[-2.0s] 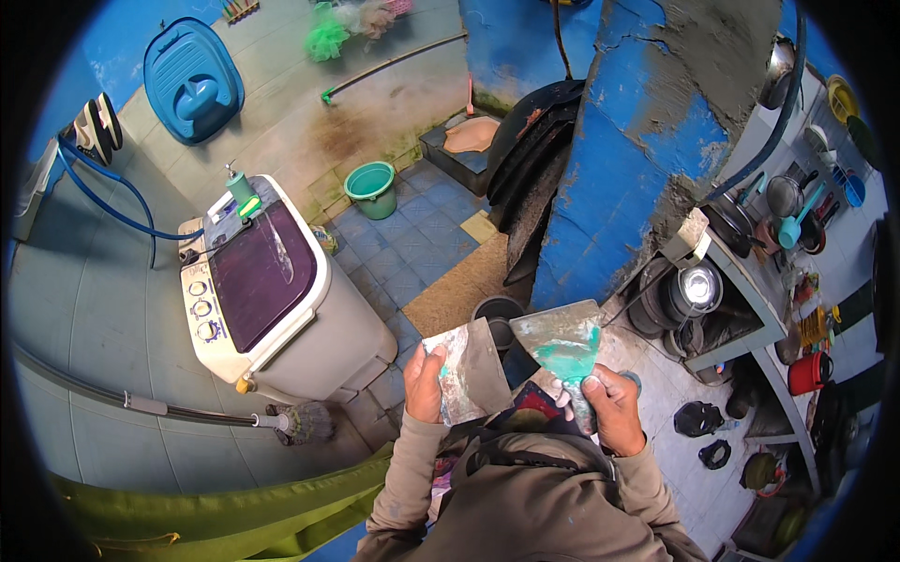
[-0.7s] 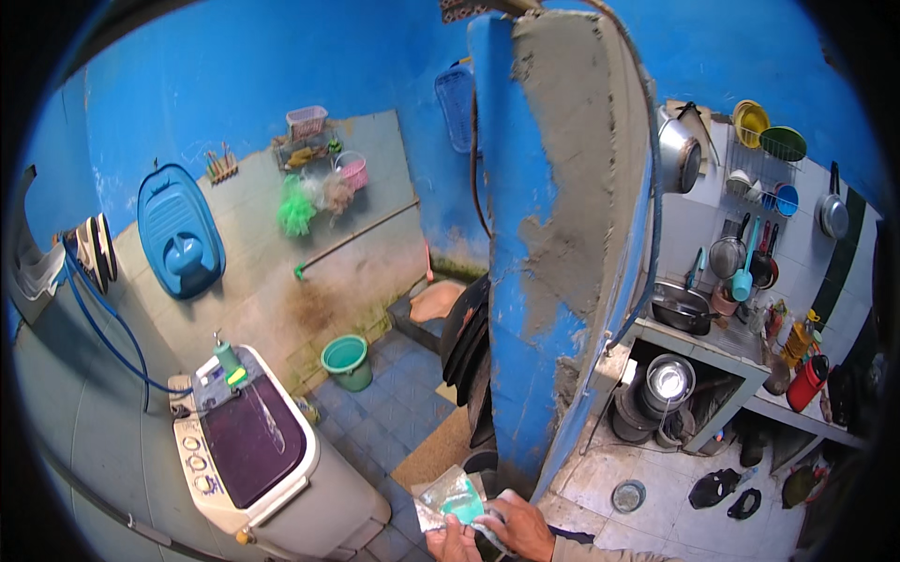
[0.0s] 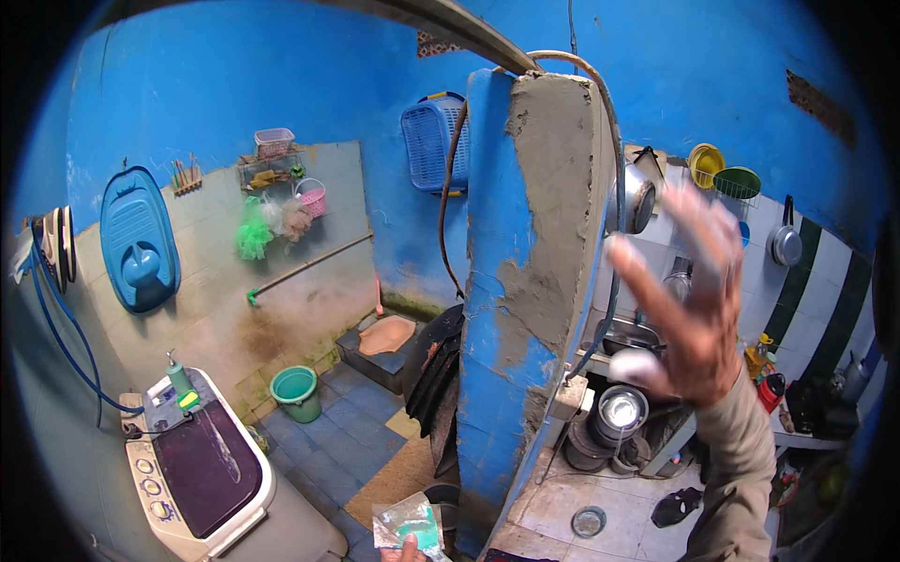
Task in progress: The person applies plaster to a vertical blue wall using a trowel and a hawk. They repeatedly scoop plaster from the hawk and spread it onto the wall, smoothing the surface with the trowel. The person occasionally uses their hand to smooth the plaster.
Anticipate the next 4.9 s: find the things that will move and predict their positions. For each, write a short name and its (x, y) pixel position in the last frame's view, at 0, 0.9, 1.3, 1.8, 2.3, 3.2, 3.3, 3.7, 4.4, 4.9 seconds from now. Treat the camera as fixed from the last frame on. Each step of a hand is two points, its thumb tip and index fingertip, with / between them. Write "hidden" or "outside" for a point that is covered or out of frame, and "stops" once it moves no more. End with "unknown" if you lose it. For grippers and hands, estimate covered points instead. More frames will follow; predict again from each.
right hand: (605, 380)/(614, 261) (588, 359)/(583, 224) (610, 339)/(589, 197) (588, 263)/(562, 134) (627, 236)/(593, 90) (606, 289)/(595, 141) (613, 290)/(602, 136) (595, 282)/(586, 138) (614, 317)/(590, 175) (623, 301)/(570, 164)

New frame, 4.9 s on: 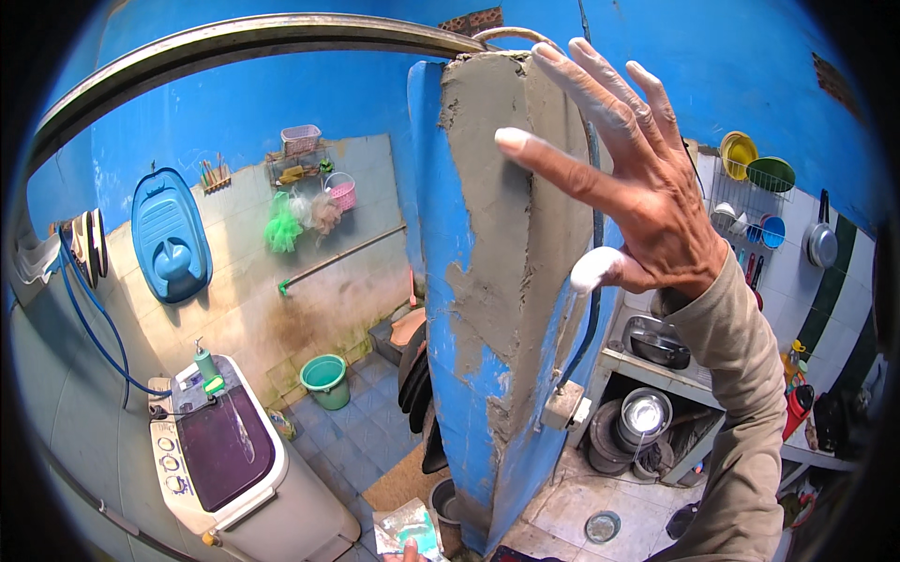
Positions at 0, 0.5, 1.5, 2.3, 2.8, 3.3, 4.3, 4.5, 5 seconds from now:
right hand: (569, 315)/(511, 156) (571, 320)/(517, 144) (563, 351)/(532, 180) (551, 384)/(518, 248) (538, 397)/(507, 266) (535, 402)/(504, 276) (538, 420)/(512, 275) (533, 414)/(507, 277) (526, 415)/(502, 292)

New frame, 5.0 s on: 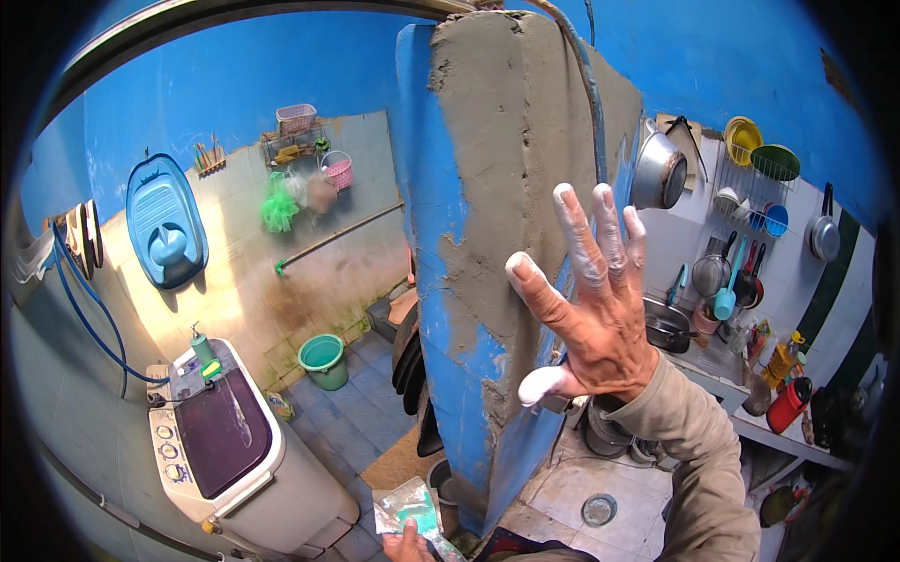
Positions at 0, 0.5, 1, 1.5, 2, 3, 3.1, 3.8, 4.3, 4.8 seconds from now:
right hand: (529, 402)/(505, 267) (537, 410)/(499, 303) (524, 332)/(493, 172) (543, 349)/(512, 182) (535, 289)/(505, 127) (553, 136)/(495, 17) (548, 167)/(491, 40) (623, 204)/(530, 48) (634, 171)/(535, 37) (589, 216)/(510, 53)

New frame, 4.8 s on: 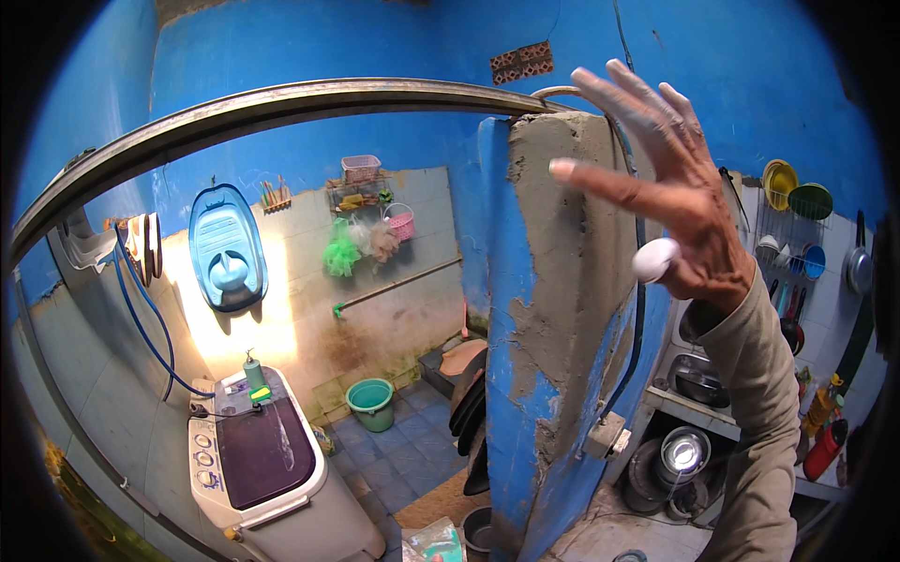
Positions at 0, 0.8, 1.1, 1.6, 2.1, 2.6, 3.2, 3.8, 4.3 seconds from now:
teal-handled putty knife: (442, 549) (450, 550) (447, 549) (443, 548) (442, 554) (441, 557) (455, 556) stops
flat metal scraper plate (hawk): (427, 540) (435, 540) (432, 540) (429, 539) (427, 543) (426, 546) (440, 545) stops
right hand: (628, 286)/(572, 148) (631, 281)/(573, 146) (630, 269)/(587, 135) unknown

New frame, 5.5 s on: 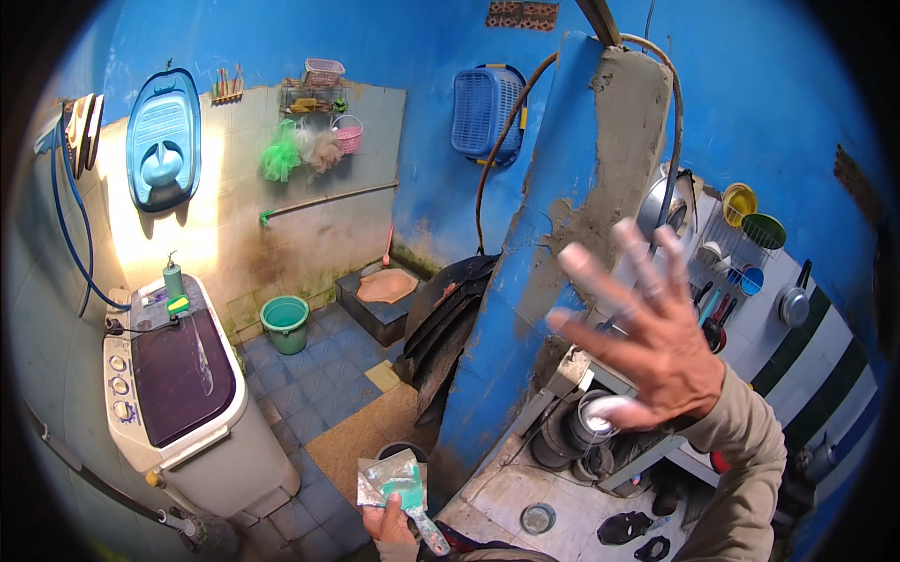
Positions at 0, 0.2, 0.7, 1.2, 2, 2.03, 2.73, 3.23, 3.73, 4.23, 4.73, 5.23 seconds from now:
right hand: (587, 405)/(561, 303) (621, 310)/(625, 191) (622, 308)/(618, 191) (610, 171)/(618, 71) (568, 160)/(587, 85) (565, 168)/(583, 93) (624, 254)/(614, 132) (588, 345)/(571, 231) (549, 357)/(551, 255) (534, 312)/(557, 219) (605, 293)/(594, 209) (589, 400)/(562, 323)

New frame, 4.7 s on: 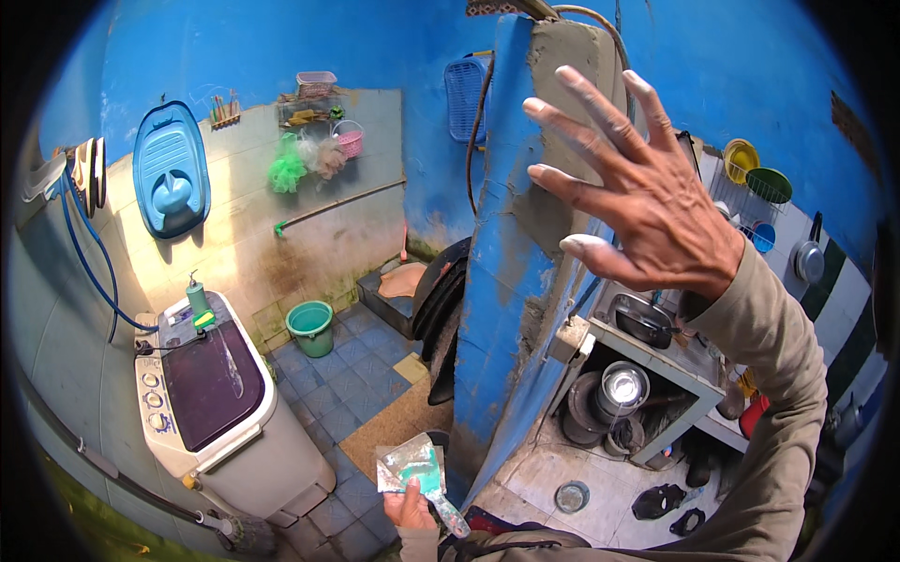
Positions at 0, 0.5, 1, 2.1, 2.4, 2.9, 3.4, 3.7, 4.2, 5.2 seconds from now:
teal-handled putty knife: (422, 476) (417, 481) (417, 481) (395, 487) (393, 486) (394, 483) (395, 480) (398, 480) (403, 479) (405, 475)
flat metal scraper plate (hawk): (406, 464) (400, 469) (402, 468) (383, 474) (380, 473) (383, 470) (384, 467) (385, 466) (391, 466) (392, 462)
left hand: (415, 482)/(393, 466) (413, 486)/(390, 469) (411, 485)/(388, 469) (388, 490)/(373, 479) (387, 492)/(373, 479) (390, 487)/(375, 474) (390, 485)/(376, 473) (391, 483)/(380, 474) (396, 483)/(382, 472) (400, 478)/(383, 466)
right hand: (566, 248)/(554, 174) (568, 354)/(539, 284) (583, 382)/(553, 341) (526, 417)/(545, 348) (512, 397)/(535, 327) (528, 380)/(543, 297) (536, 376)/(549, 290) (521, 403)/(537, 332) (520, 388)/(544, 313) (530, 381)/(551, 297)

